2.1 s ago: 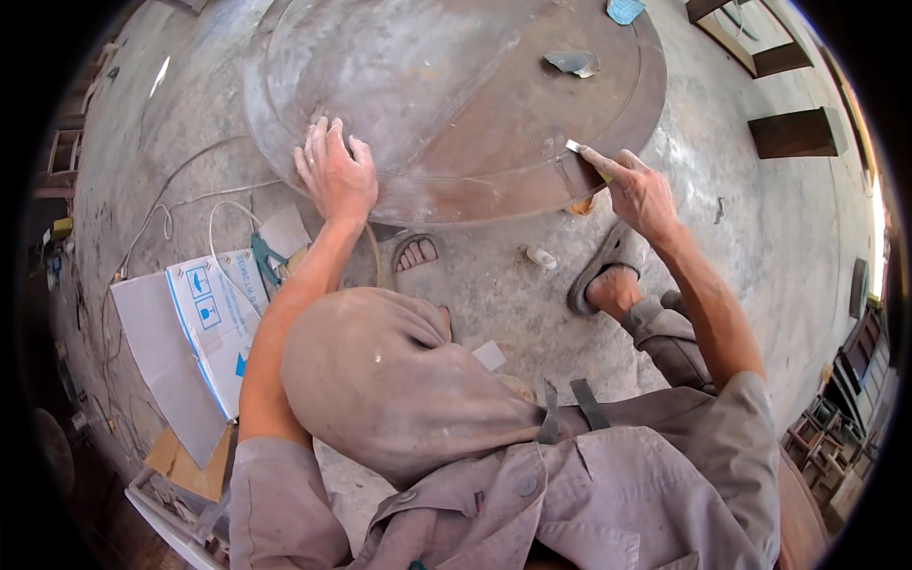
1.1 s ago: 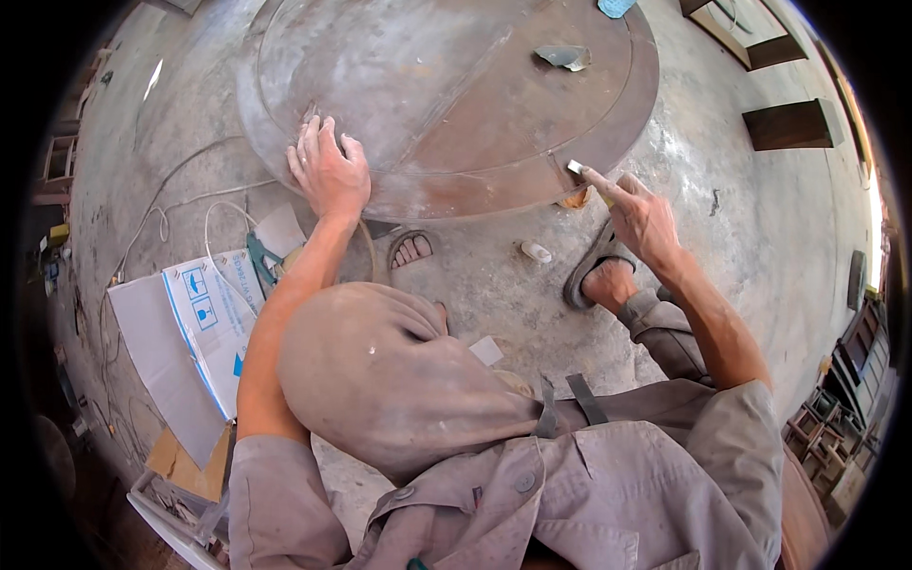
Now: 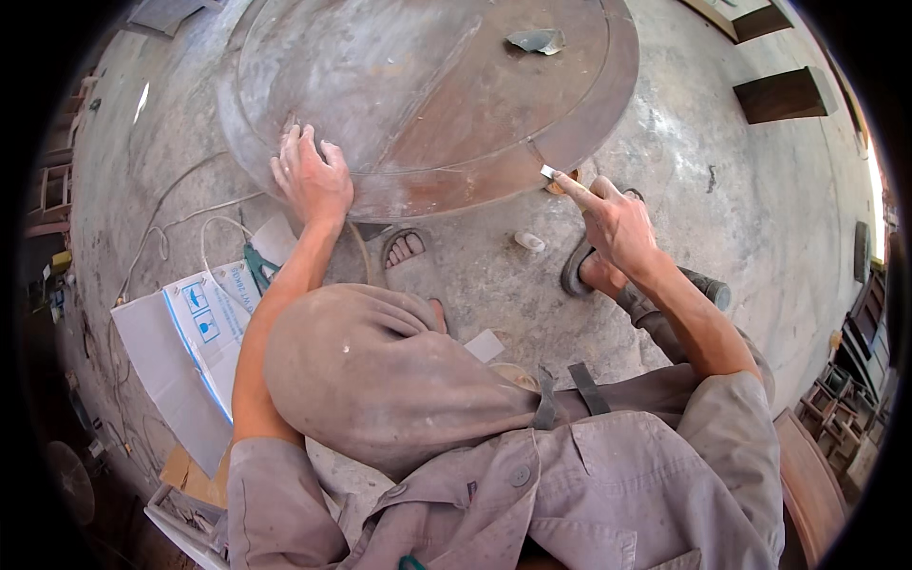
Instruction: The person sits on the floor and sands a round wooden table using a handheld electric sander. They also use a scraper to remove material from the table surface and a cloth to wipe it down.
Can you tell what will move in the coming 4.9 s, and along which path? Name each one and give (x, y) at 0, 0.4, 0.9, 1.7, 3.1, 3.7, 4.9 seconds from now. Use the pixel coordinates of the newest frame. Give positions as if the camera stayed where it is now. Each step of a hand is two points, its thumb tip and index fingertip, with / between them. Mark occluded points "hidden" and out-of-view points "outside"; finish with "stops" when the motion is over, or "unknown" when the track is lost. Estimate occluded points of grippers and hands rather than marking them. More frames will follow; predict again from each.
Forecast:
yellow-handled scraper knife: (559, 178) (555, 173) (546, 159) (548, 168) (556, 172) (552, 160) (525, 289)
left hand: (325, 142)/(307, 125) (325, 143)/(306, 125) (326, 143)/(307, 126) (326, 144)/(308, 127) (326, 144)/(307, 126) (330, 142)/(311, 125) (323, 336)/(288, 345)
right hand: (592, 209)/(558, 177) (585, 205)/(554, 168) (572, 194)/(546, 160) (570, 198)/(546, 160) (581, 203)/(556, 166) (584, 194)/(551, 160) (519, 324)/(510, 312)

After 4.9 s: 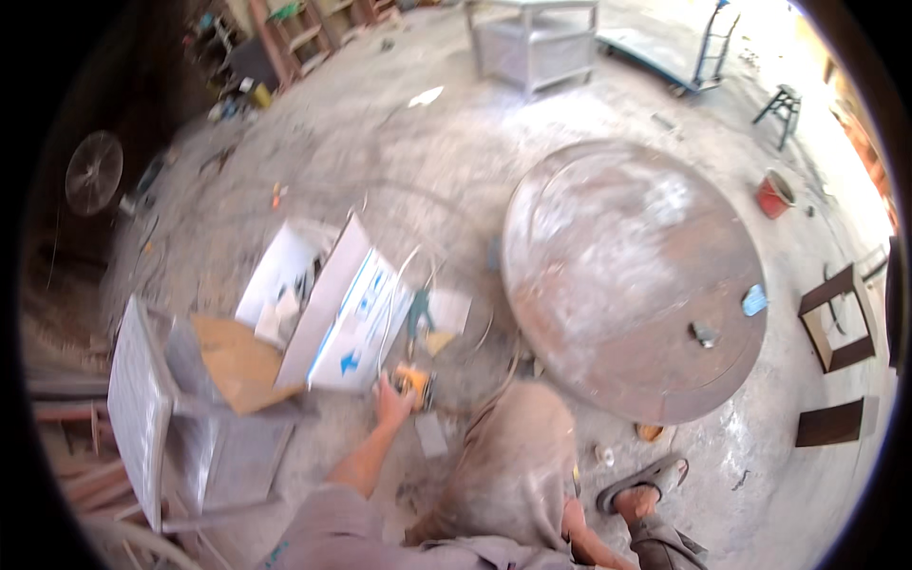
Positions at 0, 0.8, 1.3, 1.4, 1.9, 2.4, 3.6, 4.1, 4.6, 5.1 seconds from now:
yellow-handled scraper knife: (576, 482) (585, 462) stops
orange electric sander: (412, 386) (618, 337) (619, 354) (625, 357) (709, 360) (719, 350) (725, 350) (703, 358) (696, 363) (687, 360)
left hand: (424, 387)/(393, 365) (635, 318)/(606, 278) (628, 331)/(630, 331) (612, 333)/(615, 323) (586, 356)/(594, 343) (581, 332)/(608, 310) stops
right hand: (555, 500)/(556, 488) (596, 380)/(650, 324) (615, 364)/(656, 326) (628, 359)/(660, 325) (713, 358)/(740, 334) (727, 337)/(746, 325) (730, 340)/(748, 324) (713, 352)/(728, 331) (704, 362)/(721, 340) (698, 356)/(717, 338)

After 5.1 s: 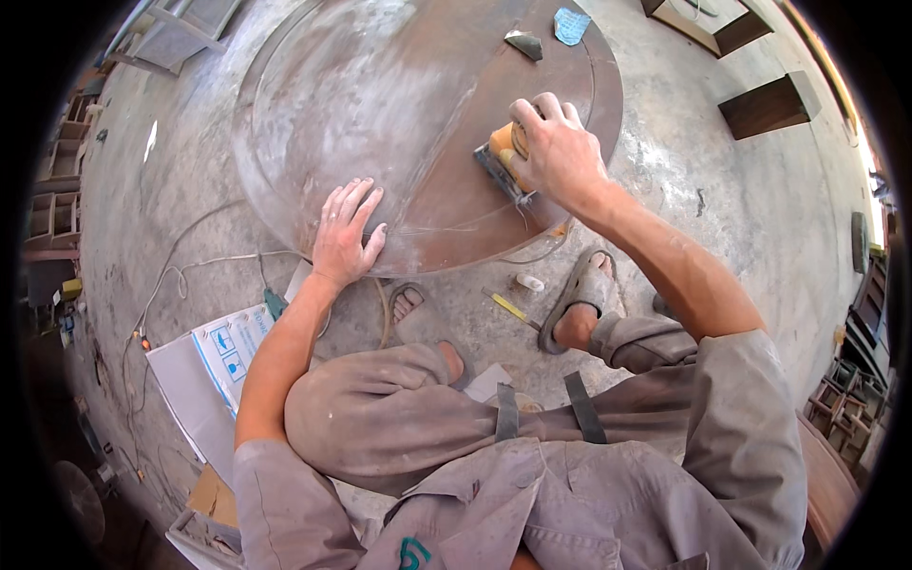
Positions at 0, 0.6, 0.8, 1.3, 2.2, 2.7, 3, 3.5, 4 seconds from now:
orange electric sander: (507, 160) (479, 183) (526, 138) (457, 180) (436, 187) (440, 188) (462, 183) (396, 204) (560, 109)
right hand: (517, 146)/(522, 110) (491, 172)/(495, 135) (528, 124)/(539, 91) (463, 163)/(468, 136) (443, 182)/(443, 155) (449, 174)/(455, 143) (466, 168)/(478, 141) (411, 202)/(408, 176) (554, 94)/(574, 64)

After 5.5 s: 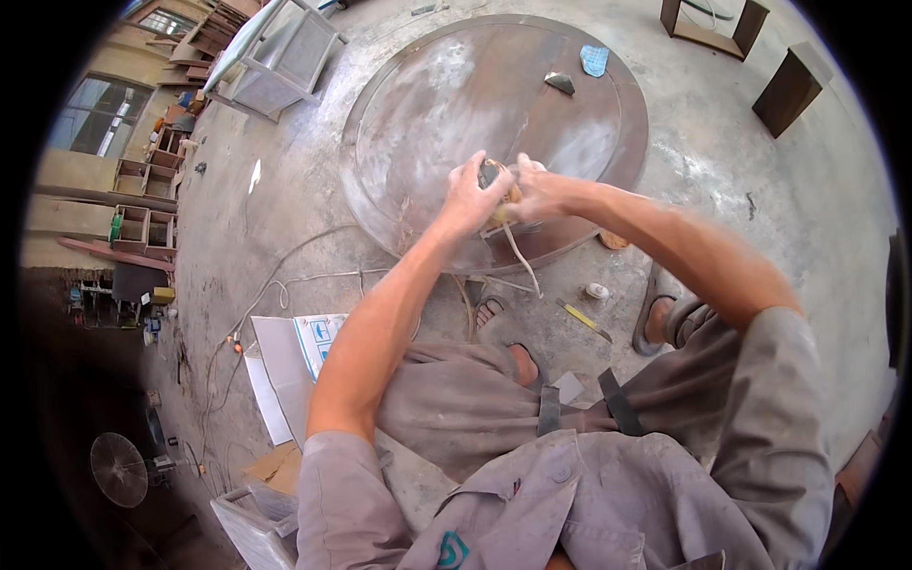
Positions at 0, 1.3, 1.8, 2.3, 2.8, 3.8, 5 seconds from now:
orange electric sander: (499, 195) (514, 162) (513, 156) (535, 114) (501, 183) (506, 204) (529, 141)
left hand: (503, 178)/(473, 152) (515, 147)/(503, 129) (512, 138)/(502, 122) (537, 95)/(525, 79) (494, 171)/(485, 156) (504, 198)/(495, 181) (533, 123)/(523, 106)
right hand: (506, 216)/(516, 174) (638, 287)/(642, 285) stops

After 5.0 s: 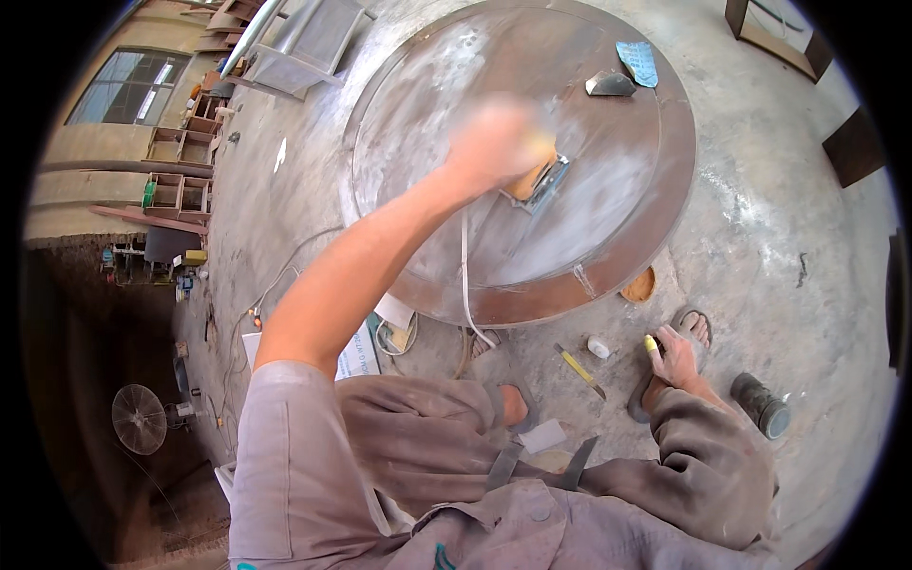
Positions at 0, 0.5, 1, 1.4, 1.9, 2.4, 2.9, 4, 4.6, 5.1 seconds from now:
orange electric sander: (534, 172) (538, 201) (544, 217) (539, 249) (584, 158) (529, 240) (557, 145) (625, 167) (609, 150) (570, 217)
blue sanding cloth: (637, 63) (637, 63) (637, 63) (637, 63) (637, 63) (637, 63) (637, 63) (655, 46) (687, 80) (687, 80)
dark sandpaper scrap: (610, 85) (610, 85) (610, 85) (610, 85) (610, 85) (610, 85) (610, 85) (616, 66) (582, 12) (582, 12)
left hand: (540, 149)/(532, 125) (540, 186)/(533, 159) (547, 203)/(543, 178) (537, 243)/(535, 216) (596, 133)/(587, 108) (524, 226)/(520, 201) (565, 134)/(561, 112) (653, 149)/(651, 119) (634, 141)/(618, 120) (572, 157)/(572, 155)
right hand: (650, 343)/(653, 338) (654, 340)/(655, 334) (649, 341)/(653, 336) (651, 342)/(654, 336) (649, 344)/(652, 338) (651, 343)/(653, 337) (648, 343)/(651, 336) (644, 344)/(650, 336) (639, 343)/(643, 335) (578, 240)/(600, 164)

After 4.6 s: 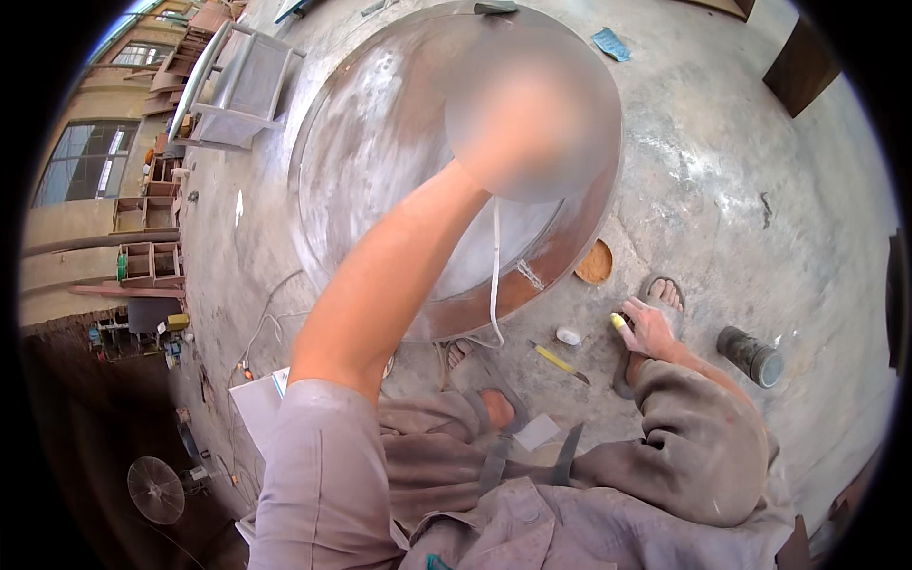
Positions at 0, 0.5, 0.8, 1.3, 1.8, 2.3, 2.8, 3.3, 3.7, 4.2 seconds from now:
orange electric sander: (542, 135) (513, 211) (483, 205) (419, 264) (439, 250) (387, 278) (398, 278) (419, 248) (384, 271) (395, 230)
left hand: (564, 121)/(545, 103) (500, 151)/(504, 149) (429, 194)/(441, 188) (356, 265)/(356, 279) (352, 267)/(352, 279) stops
right hand: (616, 321)/(620, 312) (519, 232)/(529, 152) (498, 215)/(480, 152) (420, 266)/(406, 218) (444, 253)/(419, 213) (390, 273)/(367, 246) (402, 273)/(378, 246) (417, 239)/(397, 209) (377, 263)/(361, 235) (386, 220)/(373, 192)

